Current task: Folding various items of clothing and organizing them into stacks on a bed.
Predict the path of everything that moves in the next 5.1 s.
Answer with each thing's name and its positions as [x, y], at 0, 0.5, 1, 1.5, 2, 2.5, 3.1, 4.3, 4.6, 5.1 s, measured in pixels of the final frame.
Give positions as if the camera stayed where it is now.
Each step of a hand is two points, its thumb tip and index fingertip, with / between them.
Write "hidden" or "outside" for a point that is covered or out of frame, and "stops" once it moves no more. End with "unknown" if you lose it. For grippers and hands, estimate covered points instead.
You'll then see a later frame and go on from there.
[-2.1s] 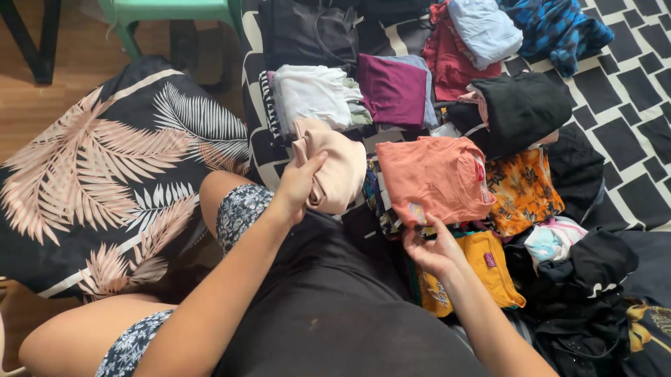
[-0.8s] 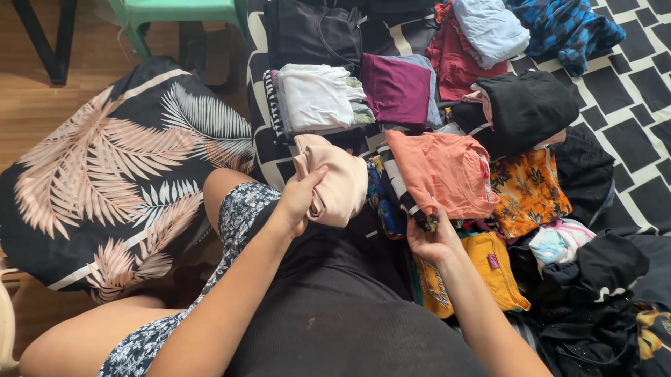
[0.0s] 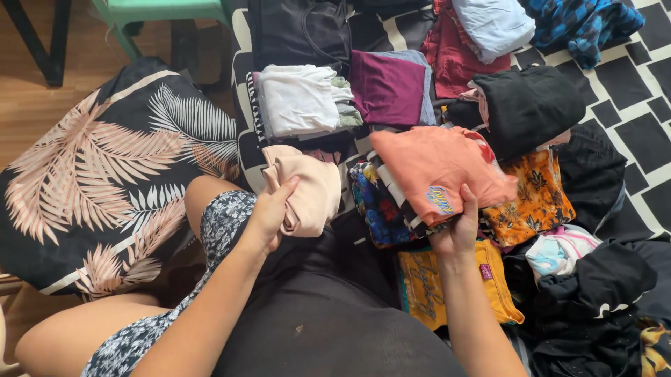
folded pale beige garment: [308, 191] [319, 194] [318, 192] [320, 195] [317, 187] [434, 186] [395, 201] hidden hidden hidden
clothes stack topped by coral T-shirt: [440, 173] [423, 190] [431, 167] [429, 174] [467, 152] [580, 162] [489, 169] [433, 185] [434, 191] [433, 193]
left hand: [294, 177]/[294, 168] [306, 178]/[309, 174] [304, 181]/[309, 177] [305, 183]/[311, 179] [312, 178]/[314, 176] [399, 182]/[412, 191] [382, 204]/[374, 196] [371, 195]/[369, 197] [376, 201]/[380, 200] [382, 213]/[366, 188]
right hand: [463, 186]/[442, 176] [428, 214]/[402, 215] [439, 193]/[415, 204] [436, 185]/[407, 190] [485, 176]/[467, 169] [594, 201]/[567, 177] [496, 205]/[472, 188] [448, 219]/[430, 214] [464, 209]/[454, 207] [469, 210]/[466, 205]

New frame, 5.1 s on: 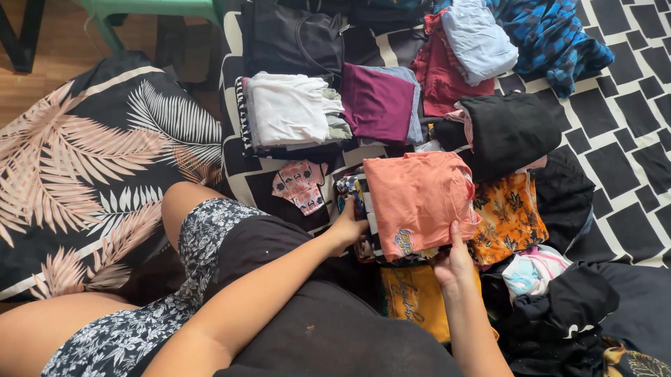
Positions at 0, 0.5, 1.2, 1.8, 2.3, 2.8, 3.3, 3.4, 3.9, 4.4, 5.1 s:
folded purple garment: [379, 103] [379, 103] [379, 103] [379, 103] [379, 103] [379, 103] [379, 103] [379, 103] [381, 96] [373, 60] [326, 130]
folded blue-grey garment bundle: [415, 99] [415, 99] [415, 99] [415, 99] [415, 99] [415, 99] [415, 99] [415, 99] [415, 99] [415, 99] [389, 118]
left hand: [369, 222]/[354, 195] [338, 211]/[329, 195] [365, 205]/[362, 203] [360, 208]/[356, 198] [354, 199]/[338, 177] [402, 217]/[393, 169] [400, 220]/[397, 175] [401, 217]/[399, 177] [374, 161]/[370, 150] [344, 77]/[361, 88] [298, 107]/[316, 114]
right hand: [454, 223]/[450, 218] [462, 226]/[472, 220] [364, 231]/[383, 178] [379, 235]/[371, 192] [372, 217]/[391, 179] [389, 193]/[400, 166] [422, 120]/[436, 111] [411, 108]/[420, 112] [402, 92]/[395, 96] [378, 105]/[371, 70] [402, 117]/[407, 125]

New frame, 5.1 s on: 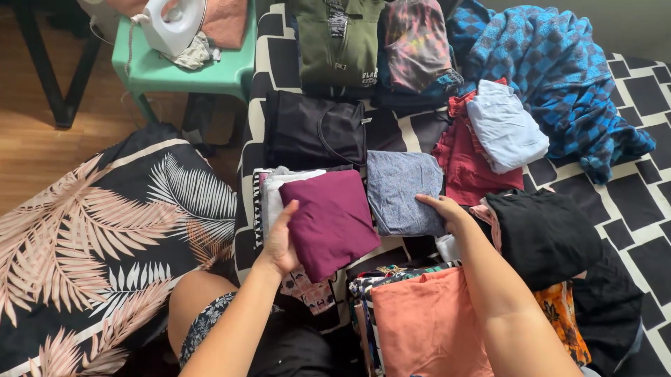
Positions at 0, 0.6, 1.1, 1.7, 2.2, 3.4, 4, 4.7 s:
folded purple garment: [329, 222] [379, 204] [388, 187] hidden hidden hidden hidden hidden
folded blue-grey garment bundle: [405, 192] [478, 152] [464, 169] [397, 177] [396, 176] [411, 197] stops
folded orange floral garment: [562, 319] [562, 319] [562, 319] [562, 319] [562, 319] [564, 305] [581, 333] [415, 278]
left hand: [298, 204]/[319, 204] [371, 182]/[385, 185] [377, 232]/[380, 234] [362, 212]/[369, 216] [374, 198]/[361, 208] [401, 241]/[402, 233] [418, 279]/[427, 275] [397, 256]/[415, 250]
right hand: [418, 196]/[424, 200] [489, 148]/[485, 147] [483, 166]/[471, 159] [409, 189]/[410, 180] [406, 193]/[418, 189] [565, 333]/[557, 323] [609, 340]/[591, 324] [475, 327]/[450, 297]

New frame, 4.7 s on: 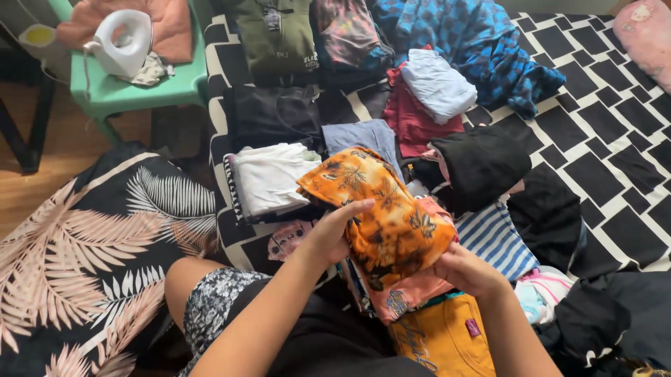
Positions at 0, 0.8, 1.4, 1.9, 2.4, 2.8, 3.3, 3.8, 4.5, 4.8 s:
folded orange floral garment: [380, 215] [373, 130] [360, 149] stops
blue and white striped garment: [495, 239] [495, 239] [495, 239] [495, 239] [496, 241] [510, 241] [414, 281] [383, 263] [291, 305] [310, 301]
left hand: [357, 193]/[374, 189] [351, 145]/[343, 129] [346, 184]/[331, 156] [356, 196]/[354, 163] [373, 216]/[367, 182] [359, 229]/[353, 197] [358, 244]/[380, 241] [339, 255]/[326, 227] [278, 254]/[312, 250] [289, 253]/[320, 249]
right hand: [438, 241]/[415, 227] [394, 135]/[394, 118] [386, 164]/[389, 143] [462, 264]/[482, 230] [464, 256]/[473, 243] [528, 242]/[517, 240] [485, 236]/[457, 229] [421, 248]/[416, 213] [411, 353]/[417, 333] outside/[409, 338]

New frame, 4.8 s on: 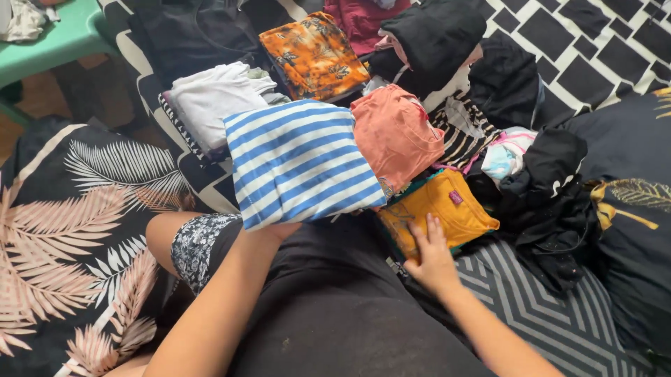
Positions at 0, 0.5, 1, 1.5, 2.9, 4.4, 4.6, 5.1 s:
blue and white striped garment: [299, 163] [317, 165] [294, 181] [313, 194] [454, 218] [440, 239] stops
folded mustard yellow T-shirt: [437, 213] [448, 208] [442, 213] [536, 340] [543, 318] stops
black top with cream stripes: [461, 129] [461, 129] [461, 129] [461, 129] [461, 129] [461, 129] [471, 127] [451, 108]
left hand: [271, 158]/[301, 147] [277, 161]/[311, 148] [266, 170]/[298, 166] [293, 176]/[329, 171] [371, 204]/[387, 201] [379, 198]/[386, 192] [371, 197]/[379, 190] [354, 156]/[380, 146]
right hand: [407, 263]/[412, 221] [450, 245]/[450, 243] [455, 211]/[440, 217] [548, 343]/[535, 340] [467, 215]/[458, 201] [437, 158]/[448, 138] [444, 148]/[455, 135] [452, 130]/[457, 109]

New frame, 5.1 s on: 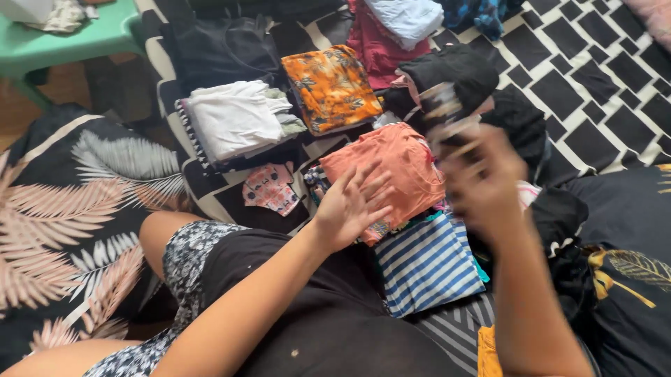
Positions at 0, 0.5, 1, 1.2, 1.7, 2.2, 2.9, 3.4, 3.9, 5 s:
black top with cream stripes: [453, 141] [320, 221] [324, 235] [323, 235] [304, 250] [246, 233] [232, 254] [243, 265] [253, 267] [247, 266]
left hand: [353, 173]/[380, 168] [315, 212]/[332, 202] [309, 233]/[325, 227] [304, 236]/[322, 230] [252, 215]/[304, 215] [172, 244]/[209, 220] [141, 269]/[182, 242] [177, 275]/[184, 253] [211, 252]/[200, 248] [247, 212]/[247, 209]
right hand: [449, 162]/[456, 142] [347, 184]/[362, 147] [357, 191]/[370, 192] [359, 189]/[378, 182] [341, 260]/[328, 236] [266, 204]/[287, 190] [245, 173]/[248, 174] [248, 248]/[248, 238] [269, 259]/[266, 246] [282, 252]/[288, 247]

